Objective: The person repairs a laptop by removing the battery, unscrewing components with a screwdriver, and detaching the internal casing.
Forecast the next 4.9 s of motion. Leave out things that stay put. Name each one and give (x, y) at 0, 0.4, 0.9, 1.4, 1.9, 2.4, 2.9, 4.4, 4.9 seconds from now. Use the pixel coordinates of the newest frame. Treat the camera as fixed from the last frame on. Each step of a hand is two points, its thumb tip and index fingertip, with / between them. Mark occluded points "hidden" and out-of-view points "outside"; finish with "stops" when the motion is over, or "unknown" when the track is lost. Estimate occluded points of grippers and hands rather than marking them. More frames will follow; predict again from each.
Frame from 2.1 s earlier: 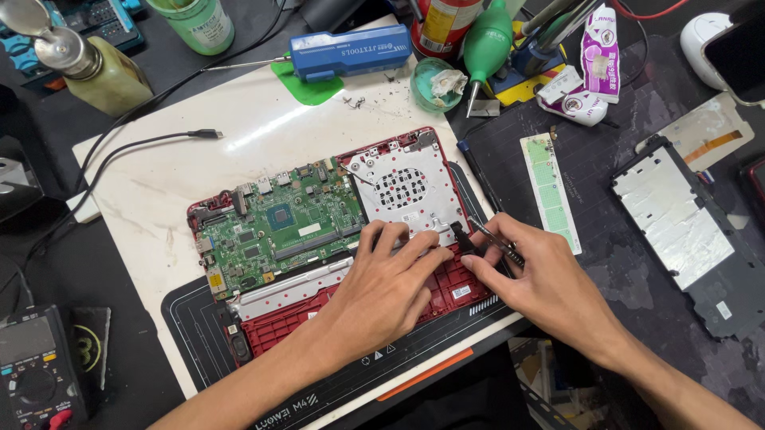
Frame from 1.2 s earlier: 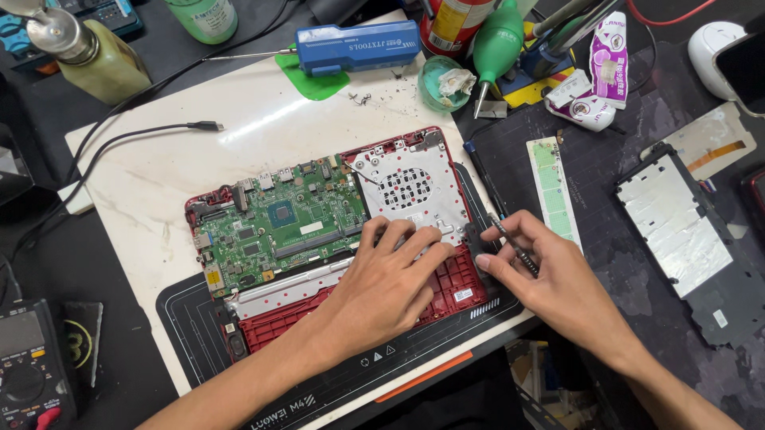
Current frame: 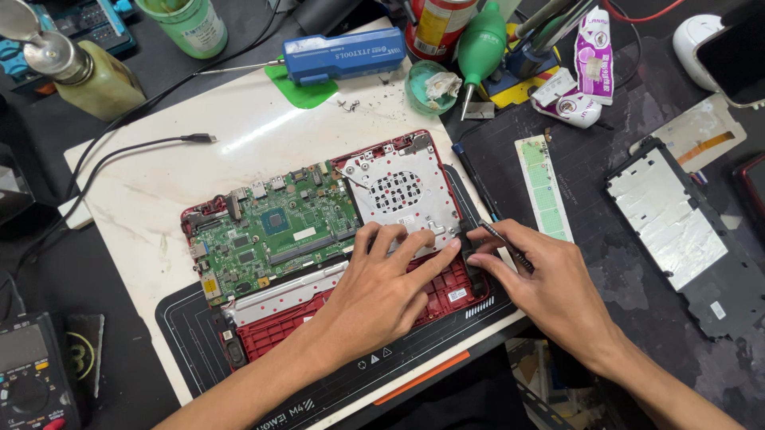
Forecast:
black metal tweezers: (508, 246) (509, 242) (504, 238) (503, 237) (501, 235) (499, 240) (499, 202) (457, 174) (450, 185)
left hand: (420, 294)/(455, 243) (421, 295)/(458, 249) (422, 294)/(458, 249) (428, 296)/(473, 268) (414, 309)/(482, 283) (416, 310)/(484, 283) (416, 303)/(482, 278) (289, 205)/(292, 169) (286, 201)/(293, 168)
right hand: (481, 262)/(478, 234) (478, 258)/(471, 216) (470, 256)/(463, 215) (470, 257)/(463, 218) (470, 256)/(464, 219) (468, 255)/(465, 219) (492, 219)/(480, 193) (451, 190)/(455, 160) (515, 152)/(507, 134)

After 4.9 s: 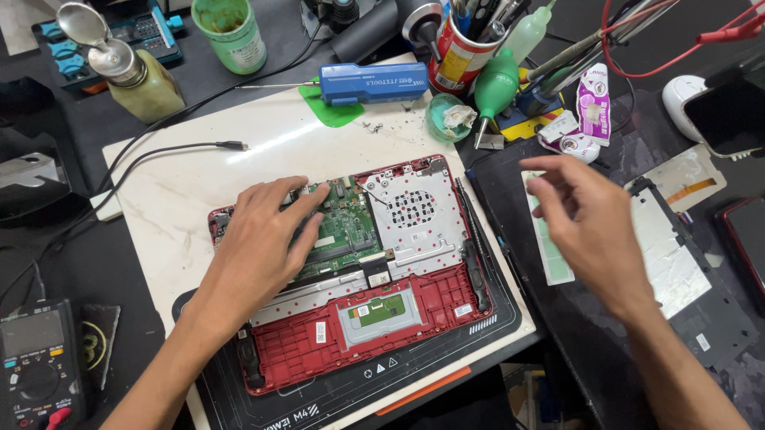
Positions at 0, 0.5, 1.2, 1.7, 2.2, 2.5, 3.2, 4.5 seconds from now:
black cover plate with silver foil: (679, 272) (679, 272) (739, 300) outside outside outside (639, 282) (639, 282)
flat black laptop battery: hidden hidden (758, 226) outside outside outside (399, 297) (316, 363)
left hand: (315, 220)/(323, 190) (401, 216)/(418, 165) (658, 276)/(676, 257) (650, 295)/(731, 266) (653, 296)/(746, 268) (651, 280)/(681, 276) (328, 338)/(301, 318) (263, 368)/(257, 351)
right hand: (531, 186)/(524, 168) (562, 284)/(556, 258) (685, 335)/(741, 256) outside outside outside (582, 280)/(588, 218) (434, 305)/(422, 268)

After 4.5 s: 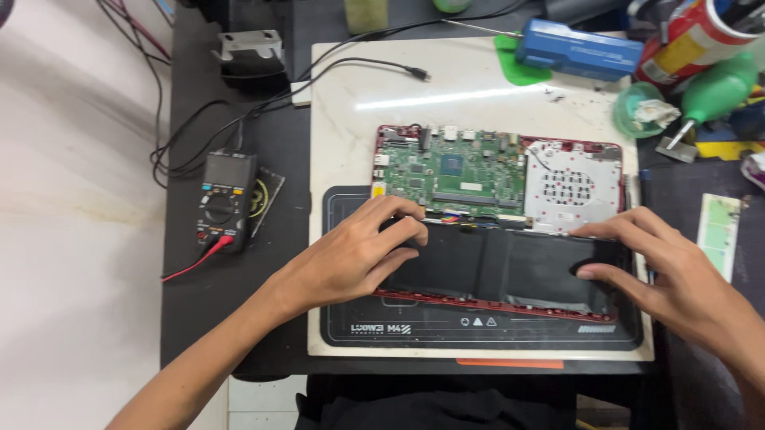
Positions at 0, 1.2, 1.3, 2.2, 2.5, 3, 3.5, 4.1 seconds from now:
flat black laptop battery: (496, 265) (481, 264) (483, 263) (592, 236) stops
black and blue precision screwdriver: (647, 197) (647, 197) (647, 197) (647, 197) (647, 197) (660, 210) outside outside
left hand: (413, 260)/(417, 242) (392, 266)/(377, 209) (392, 266)/(376, 208) (425, 238)/(414, 210) (522, 231)/(507, 206) (629, 286)/(616, 262) (655, 236)/(641, 221) (671, 241)/(671, 209)
right hand: (580, 277)/(578, 238) (592, 294)/(587, 245) (594, 297)/(590, 251) (706, 286)/(658, 232) (718, 232)/(719, 206) (668, 195)/(688, 169) outside outside

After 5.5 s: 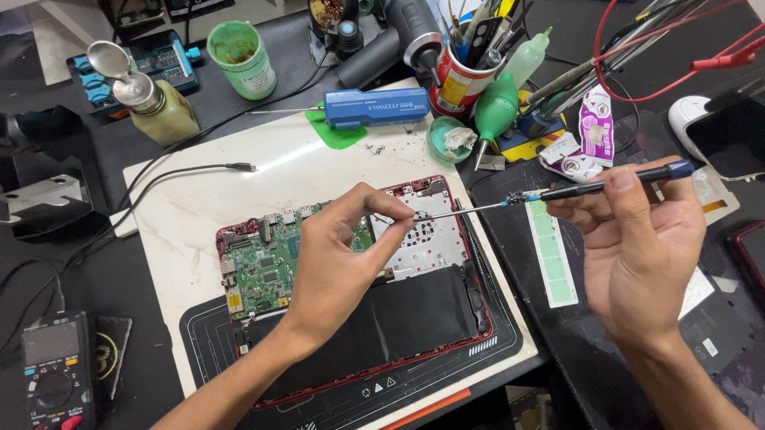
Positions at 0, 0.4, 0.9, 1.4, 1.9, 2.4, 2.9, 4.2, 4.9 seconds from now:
black and blue precision screwdriver: (562, 192) (563, 194) (576, 198) (579, 202) (579, 205) (540, 262) (533, 263) stops
left hand: (406, 228)/(407, 220) (412, 235)/(417, 210) (413, 232)/(426, 213) (421, 236)/(430, 218) (441, 250)/(437, 206) (433, 334)/(451, 287) (428, 335)/(450, 288) (422, 326)/(447, 284) (417, 325)/(448, 285)
right hand: (622, 175)/(617, 191) (624, 177)/(618, 193) (620, 190)/(637, 169) (616, 196)/(633, 182) (622, 189)/(642, 181) (553, 266)/(583, 236) (548, 261)/(603, 250) (539, 272)/(605, 239) (539, 273)/(604, 244)

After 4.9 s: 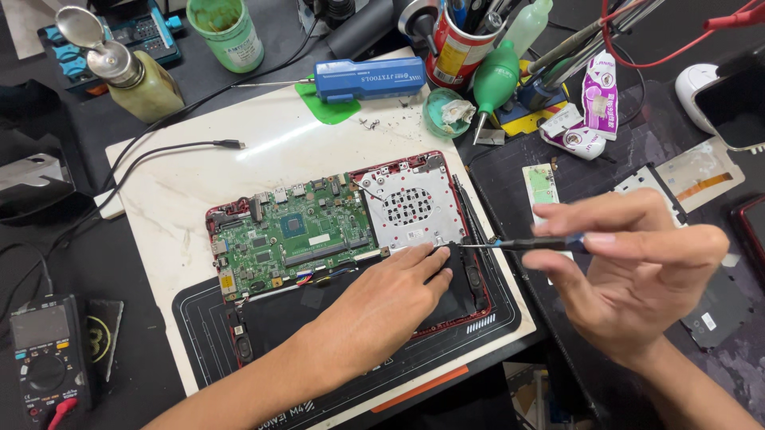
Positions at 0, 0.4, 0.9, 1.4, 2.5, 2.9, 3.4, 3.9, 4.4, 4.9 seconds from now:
black and blue precision screwdriver: (528, 244) (514, 227) (537, 225) (541, 232) (595, 224) (595, 223) (579, 215) (303, 305) (192, 341) (187, 352)
left hand: (412, 305)/(444, 264) (421, 302)/(443, 272) (463, 301)/(443, 270) (466, 299)/(463, 268) (412, 210)/(406, 206) (409, 206)/(402, 200) (392, 225)/(394, 203) (198, 306)/(168, 268) (245, 351)/(183, 282) (244, 350)/(187, 284)
right hand: (539, 250)/(609, 217) (529, 249)/(581, 206) (575, 201)/(647, 162) (569, 220)/(644, 197) (669, 228)/(693, 220) (679, 228)/(698, 217) (653, 220)/(678, 210) (341, 295)/(341, 282) (231, 337)/(189, 321) (213, 358)/(185, 327)

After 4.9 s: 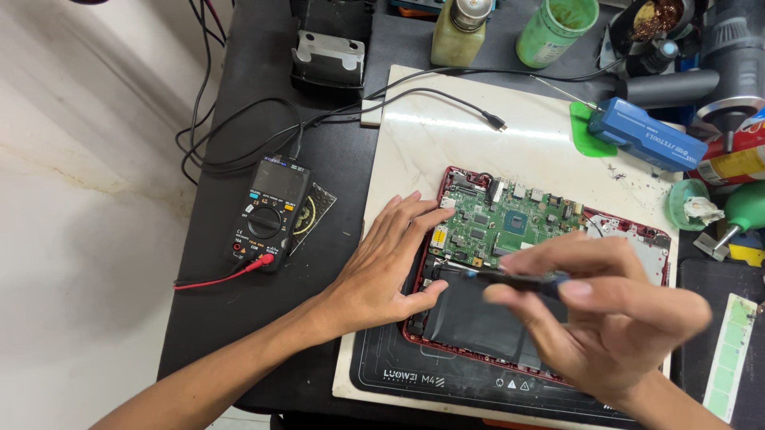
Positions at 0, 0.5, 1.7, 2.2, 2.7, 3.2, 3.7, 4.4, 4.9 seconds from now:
red laptop with exposed motherboard: (538, 282) (538, 282) (538, 282) (538, 282) (538, 282) (538, 282) (546, 282) (564, 296) (564, 280)
black and blue precision screwdriver: (508, 279) (515, 280) (515, 266) (505, 265) (652, 208) (699, 263) (705, 267) outside outside
left hand: (443, 291)/(447, 210) (445, 289)/(443, 203) (445, 290)/(438, 195) (444, 291)/(440, 194) (449, 273)/(434, 181) (451, 199)/(452, 162) (446, 192)/(457, 166) (439, 195)/(468, 171) (442, 188)/(457, 163)
right hand: (499, 294)/(570, 266) (535, 291)/(590, 269) (547, 275)/(602, 251) (531, 288)/(569, 257) (651, 223)/(697, 169) (669, 254)/(684, 228) (675, 254)/(683, 253) (740, 276)/(722, 296) (754, 274)/(745, 259)

